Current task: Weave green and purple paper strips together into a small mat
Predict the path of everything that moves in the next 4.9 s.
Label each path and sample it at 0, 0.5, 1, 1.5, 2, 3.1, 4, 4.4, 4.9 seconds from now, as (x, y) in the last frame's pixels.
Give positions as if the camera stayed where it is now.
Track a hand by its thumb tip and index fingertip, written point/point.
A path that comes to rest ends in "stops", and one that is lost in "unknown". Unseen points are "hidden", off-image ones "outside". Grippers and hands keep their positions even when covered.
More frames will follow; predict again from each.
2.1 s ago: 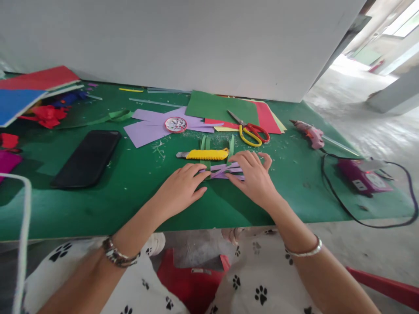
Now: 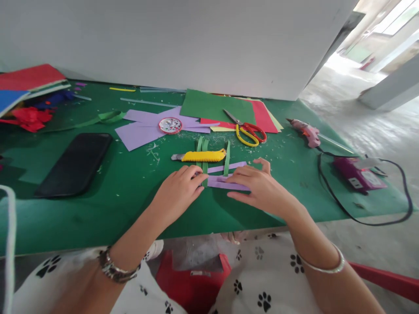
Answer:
purple paper strip: (221, 179) hidden hidden hidden hidden (222, 171) (203, 162) stops
right hand: (228, 191)/(224, 186) (233, 179)/(231, 178) (240, 175)/(233, 175) (246, 176)/(234, 182) (238, 183)/(231, 179) (235, 169)/(226, 168) (234, 180)/(225, 174) (235, 174)/(229, 176) (234, 179)/(230, 176)

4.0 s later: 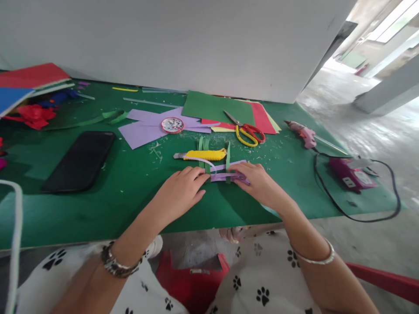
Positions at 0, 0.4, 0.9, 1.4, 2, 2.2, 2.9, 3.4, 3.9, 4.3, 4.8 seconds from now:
purple paper strip: (207, 162) (207, 162) (207, 162) (207, 162) (207, 162) (207, 162) (226, 171) (220, 171) (221, 174) (228, 174) (231, 174)
left hand: (201, 189)/(208, 178) (202, 190)/(207, 178) (200, 190)/(208, 181) (198, 194)/(207, 186) (199, 195)/(209, 185) (199, 195)/(209, 186) (200, 195)/(210, 185) (200, 196)/(209, 186) (204, 192)/(210, 183) (217, 178)/(221, 175) (219, 182)/(223, 181)
right hand: (234, 178)/(226, 172) (235, 172)/(229, 174) (234, 177)/(230, 175) (234, 178)/(234, 182) (231, 168)/(232, 176) (230, 167)/(232, 174) (240, 157)/(232, 170) (234, 167)/(225, 178) (239, 174)/(233, 178) (242, 178)/(234, 178) (239, 178)/(231, 178)

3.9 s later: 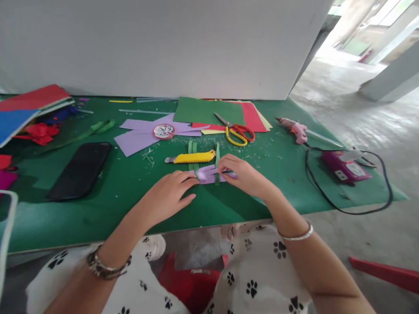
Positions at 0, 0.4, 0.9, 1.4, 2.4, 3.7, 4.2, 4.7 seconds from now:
purple paper strip: (207, 174) (213, 174) (216, 174) (216, 173) (209, 174) (206, 174) (209, 174) (218, 174)
purple paper strip: (208, 168) (208, 168) (208, 168) (208, 168) (182, 163) (174, 157) (177, 159) (207, 171)
left hand: (193, 192)/(199, 184) (205, 179)/(210, 175) (208, 183)/(212, 181) (202, 188)/(204, 191) (195, 163)/(197, 167) (178, 150)/(188, 158) (192, 155)/(191, 162) (193, 176)/(205, 178)

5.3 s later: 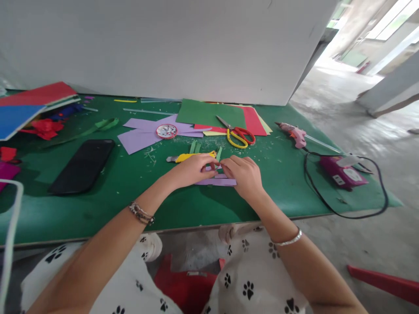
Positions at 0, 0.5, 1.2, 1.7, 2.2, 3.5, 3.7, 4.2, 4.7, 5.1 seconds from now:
green paper strip: (219, 157) (215, 166) (215, 166) hidden hidden (225, 160) (226, 161) (227, 164) (229, 166) (230, 166)
purple paper strip: (220, 170) (221, 166) (221, 166) (217, 172) (219, 173) (210, 169) (211, 167) (212, 170) (214, 168) (215, 167)
purple paper strip: (213, 169) (215, 158) (214, 159) (218, 165) (218, 167) (199, 161) (198, 160) (199, 157) (203, 161) (211, 162)
left hand: (216, 173)/(219, 168) (212, 169)/(211, 168) (208, 176)/(209, 174) (207, 177)/(211, 173) (206, 180)/(208, 176) (207, 177)/(202, 176) (207, 176)/(202, 176) (206, 163)/(204, 174) (200, 166)/(208, 165) (200, 171)/(202, 174)
right hand: (224, 164)/(221, 169) (230, 159)/(230, 147) (233, 181)/(222, 172) (225, 173)/(217, 171) (223, 169)/(216, 169) (221, 157)/(230, 164) (222, 159)/(228, 167) (226, 162)/(218, 163) (229, 165)/(226, 162) (229, 167)/(230, 163)

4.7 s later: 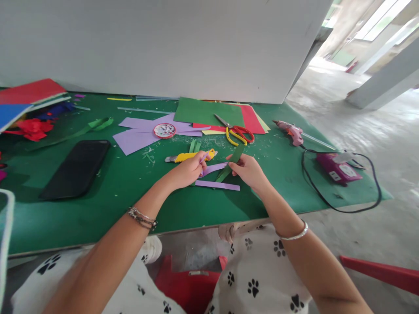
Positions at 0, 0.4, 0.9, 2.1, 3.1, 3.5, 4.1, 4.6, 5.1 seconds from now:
green paper strip: (230, 165) (231, 165) (230, 167) (221, 174) (216, 177) (213, 174) (213, 171) stops
purple paper strip: (215, 167) (216, 166) (213, 169) (214, 169) (214, 172) (211, 173) (207, 175) stops
purple paper strip: (203, 160) (212, 162) (196, 167) (200, 164) (218, 160) (225, 166) (225, 165) hidden hidden
left hand: (201, 165)/(209, 164) (201, 170)/(203, 174) (204, 171)/(207, 175) (209, 171)/(209, 175) (207, 168)/(206, 174) (209, 172)/(210, 175) (207, 195)/(207, 171) (210, 189)/(207, 173) (217, 196)/(208, 176)
right hand: (230, 164)/(227, 161) (230, 165)/(231, 162) (229, 168)/(229, 163) (225, 166)/(224, 167) (225, 166)/(229, 171) (218, 167)/(220, 169) (214, 165)/(218, 170) (212, 170)/(213, 173) (212, 167)/(214, 172)

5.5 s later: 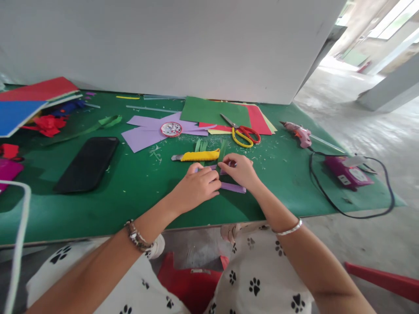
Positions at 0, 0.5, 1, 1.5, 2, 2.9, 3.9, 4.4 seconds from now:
purple paper strip: (212, 168) (212, 168) (227, 171) stops
purple paper strip: hidden (230, 163) (229, 164) (225, 165) (226, 163) (229, 162) (213, 155) (217, 162)
left hand: (216, 190)/(215, 190) (216, 187)/(213, 191) (215, 169)/(212, 163) (214, 171)/(213, 166) (214, 168)/(214, 167) (213, 166)/(216, 166) (207, 161)/(211, 162) (216, 167)/(215, 172)
right hand: (220, 164)/(221, 168) (223, 164)/(221, 165) (233, 166)/(228, 162) (230, 163)/(230, 169) (231, 161)/(226, 165) (231, 167)/(228, 163) (231, 164)/(226, 163) (230, 161)/(223, 158)

